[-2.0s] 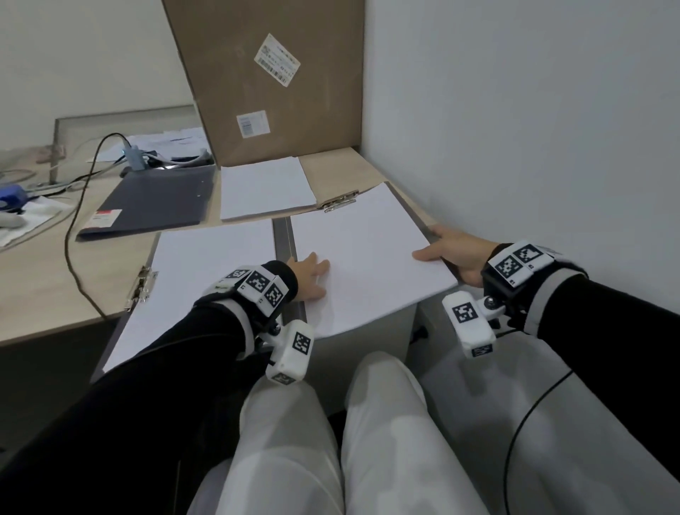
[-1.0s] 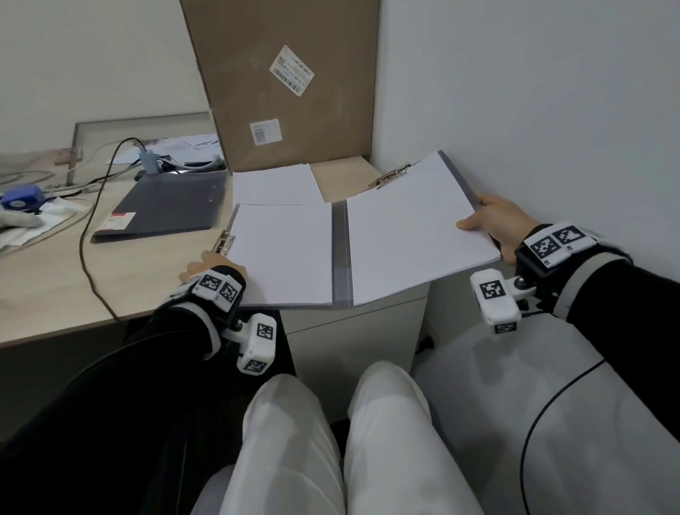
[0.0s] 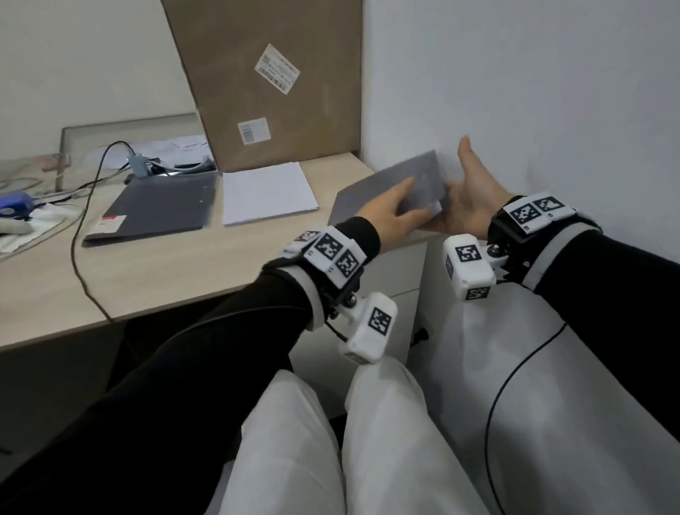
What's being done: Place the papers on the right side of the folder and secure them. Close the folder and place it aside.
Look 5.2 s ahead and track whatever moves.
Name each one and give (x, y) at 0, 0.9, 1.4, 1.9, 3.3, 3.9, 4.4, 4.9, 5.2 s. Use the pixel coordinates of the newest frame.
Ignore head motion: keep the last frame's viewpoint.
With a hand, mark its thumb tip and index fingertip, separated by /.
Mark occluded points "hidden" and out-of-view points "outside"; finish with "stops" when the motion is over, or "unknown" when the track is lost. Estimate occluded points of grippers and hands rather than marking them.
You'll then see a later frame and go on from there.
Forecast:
grey clip folder: (388, 196) (371, 175) (355, 167) (347, 167) stops
grey clip folder: (155, 206) (155, 206) (155, 206) (155, 206) (163, 207) (162, 210) (189, 177) (331, 184) (367, 202)
left hand: (428, 208)/(407, 177) (316, 201)/(322, 205) (323, 176)/(325, 184) (324, 160)/(325, 173) (112, 215)/(98, 233) (103, 217)/(101, 226) (99, 199)/(111, 197) (307, 240)/(270, 189) (346, 246)/(325, 214)
right hand: (460, 140)/(404, 187) (433, 144)/(412, 157) (384, 174)/(383, 168) (377, 173)/(376, 171) (181, 201)/(202, 198) (198, 198)/(214, 184) (234, 184)/(228, 179) (369, 194)/(361, 179) (406, 205)/(397, 193)

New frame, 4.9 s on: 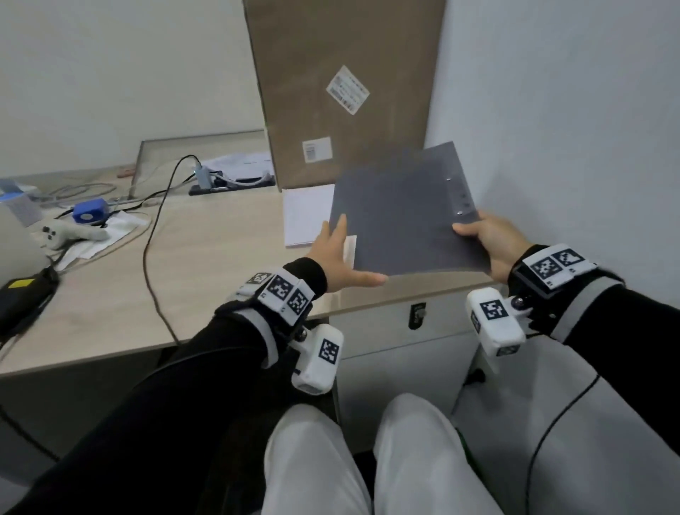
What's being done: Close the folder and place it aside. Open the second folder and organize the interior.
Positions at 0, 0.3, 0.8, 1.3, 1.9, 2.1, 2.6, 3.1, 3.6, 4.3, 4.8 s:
grey clip folder: (406, 214) (443, 236) (405, 252) (363, 272) (351, 288) (355, 299) (348, 322) (346, 323) (384, 330) (384, 333) (383, 326)
left hand: (388, 280)/(346, 219) (427, 289)/(401, 248) (382, 235)/(375, 231) (321, 307)/(334, 333) (357, 288)/(363, 295) (377, 281)/(370, 266) (382, 307)/(367, 285) (375, 291)/(362, 261) (403, 292)/(392, 260) stops
right hand: (452, 231)/(442, 213) (495, 246)/(483, 231) (497, 270)/(492, 265) (500, 281)/(487, 251) (484, 287)/(468, 259) (487, 289)/(471, 262) (474, 292)/(479, 272) (399, 284)/(402, 254) (397, 264)/(396, 233) (391, 261)/(386, 244) (423, 218)/(418, 219)

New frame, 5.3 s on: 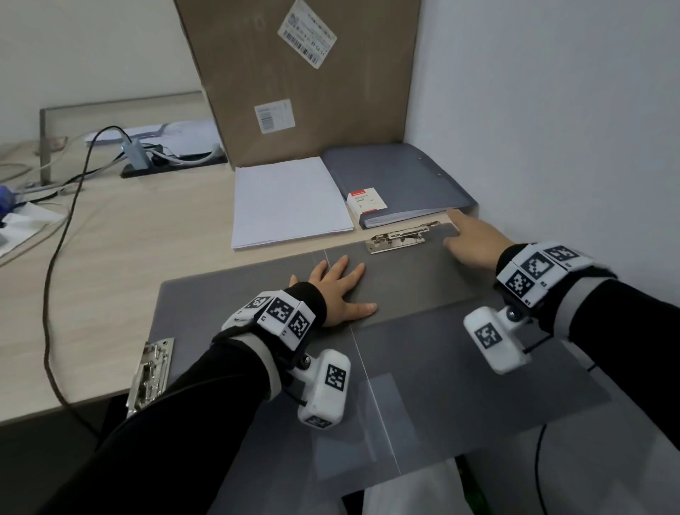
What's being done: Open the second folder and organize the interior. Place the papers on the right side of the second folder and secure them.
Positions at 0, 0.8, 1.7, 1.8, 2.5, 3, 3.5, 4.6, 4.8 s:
grey clip folder: (356, 340) (401, 305) (394, 318) (393, 317) (390, 319) (396, 313) (405, 316) stops
stack of white papers: (288, 201) (288, 201) (288, 201) (288, 201) (288, 201) (288, 201) (281, 195) (275, 198) (258, 182)
left hand: (376, 306)/(364, 264) (308, 263)/(310, 242) (230, 360)/(229, 293) (229, 357)/(231, 293) (221, 303)/(212, 309) (219, 287)/(214, 280) (246, 218)/(228, 212) (225, 212)/(223, 216) (206, 206)/(212, 203)
right hand: (448, 240)/(446, 211) (409, 302)/(422, 261) (303, 339)/(312, 275) (303, 339)/(312, 275) (302, 338)/(310, 274) (303, 290)/(313, 263) (317, 218)/(326, 195) (305, 220)/(320, 206) (303, 205)/(319, 187)

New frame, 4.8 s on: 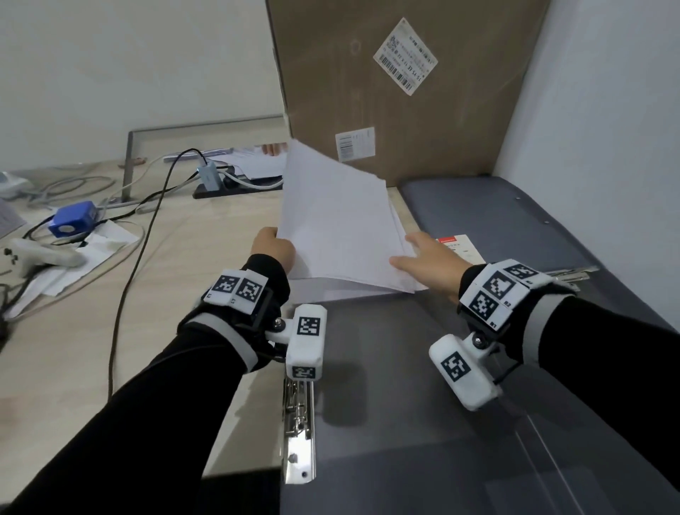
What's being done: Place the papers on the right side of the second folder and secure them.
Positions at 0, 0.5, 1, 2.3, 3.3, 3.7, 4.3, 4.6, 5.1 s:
grey clip folder: (508, 404) (508, 404) (508, 404) (508, 404) (508, 404) (508, 404) (450, 453) outside outside
stack of white papers: (340, 225) (396, 214) (434, 229) (439, 231) (421, 223) (542, 232) (605, 358) (545, 401) (576, 475)
left hand: (281, 249)/(286, 242) (297, 284)/(302, 265) (380, 294)/(373, 290) (374, 222)/(369, 215) (379, 259)/(370, 258) (405, 286)/(388, 276) (419, 421)/(417, 374) (386, 412)/(384, 382) (472, 413)/(446, 357)
right hand: (391, 257)/(407, 234) (452, 223)/(430, 212) (467, 309)/(463, 276) (553, 169)/(564, 158) (498, 275)/(488, 256) (637, 268)/(666, 301) outside (660, 445)/(661, 453) outside

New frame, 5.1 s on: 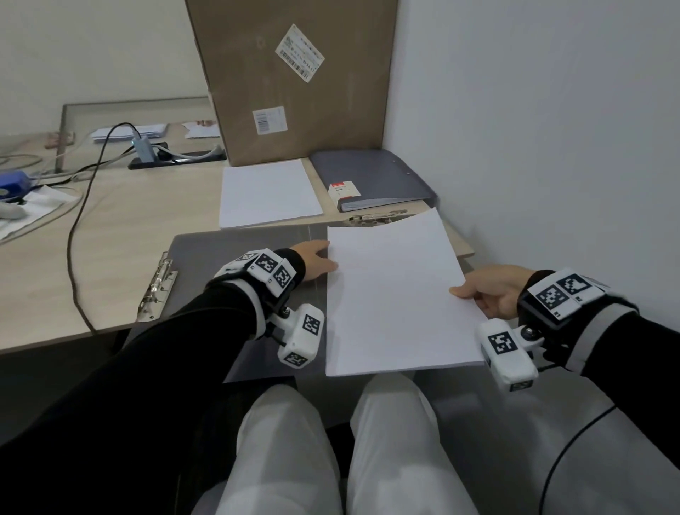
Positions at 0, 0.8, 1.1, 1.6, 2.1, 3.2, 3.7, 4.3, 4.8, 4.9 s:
stack of white papers: (398, 295) (392, 285) (390, 288) (390, 286) (388, 289) (392, 293) (392, 302) (388, 315) stops
left hand: (336, 264)/(326, 243) (336, 271)/(321, 245) (329, 271)/(318, 244) (329, 273)/(320, 248) (329, 269)/(319, 251) (331, 266)/(320, 258) (341, 237)/(326, 240) (399, 206)/(404, 193) (346, 212)/(346, 210) (345, 215)/(342, 215)
right hand: (457, 297)/(450, 298) (450, 282)/(444, 285) (447, 281)/(442, 283) (446, 275)/(451, 274) (443, 270)/(445, 266) (400, 242)/(419, 217) (387, 252)/(411, 221) stops

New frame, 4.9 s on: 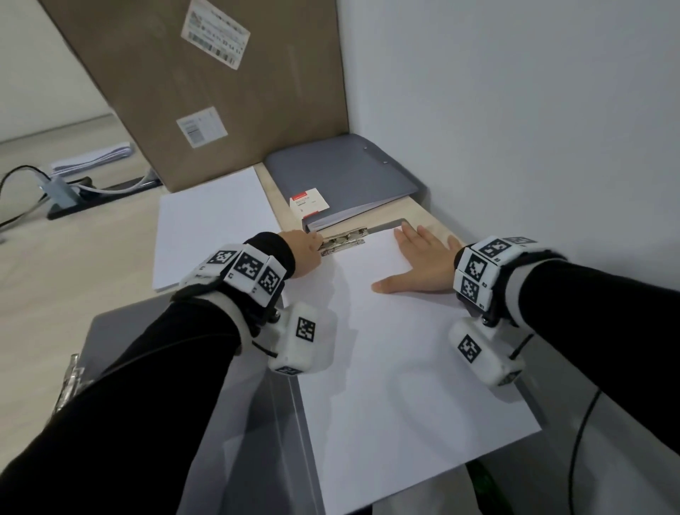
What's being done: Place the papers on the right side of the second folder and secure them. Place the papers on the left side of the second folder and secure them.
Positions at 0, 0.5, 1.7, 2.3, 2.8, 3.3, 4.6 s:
stack of white papers: (393, 356) (404, 341) stops
stack of white papers: (212, 222) (212, 222) (211, 225) (164, 180) (141, 201) (118, 208) (223, 323)
left hand: (310, 246)/(308, 241) (316, 245)/(311, 247) (168, 243)/(162, 252) (87, 247)/(88, 224) (130, 296)/(129, 292) (73, 276)/(69, 256) (144, 351)/(142, 335)
right hand: (374, 285)/(398, 229) (373, 284)/(398, 228) (257, 249)/(272, 236) (213, 183)/(212, 190) (192, 277)/(211, 261) (181, 259)/(187, 235) (286, 320)/(295, 317)

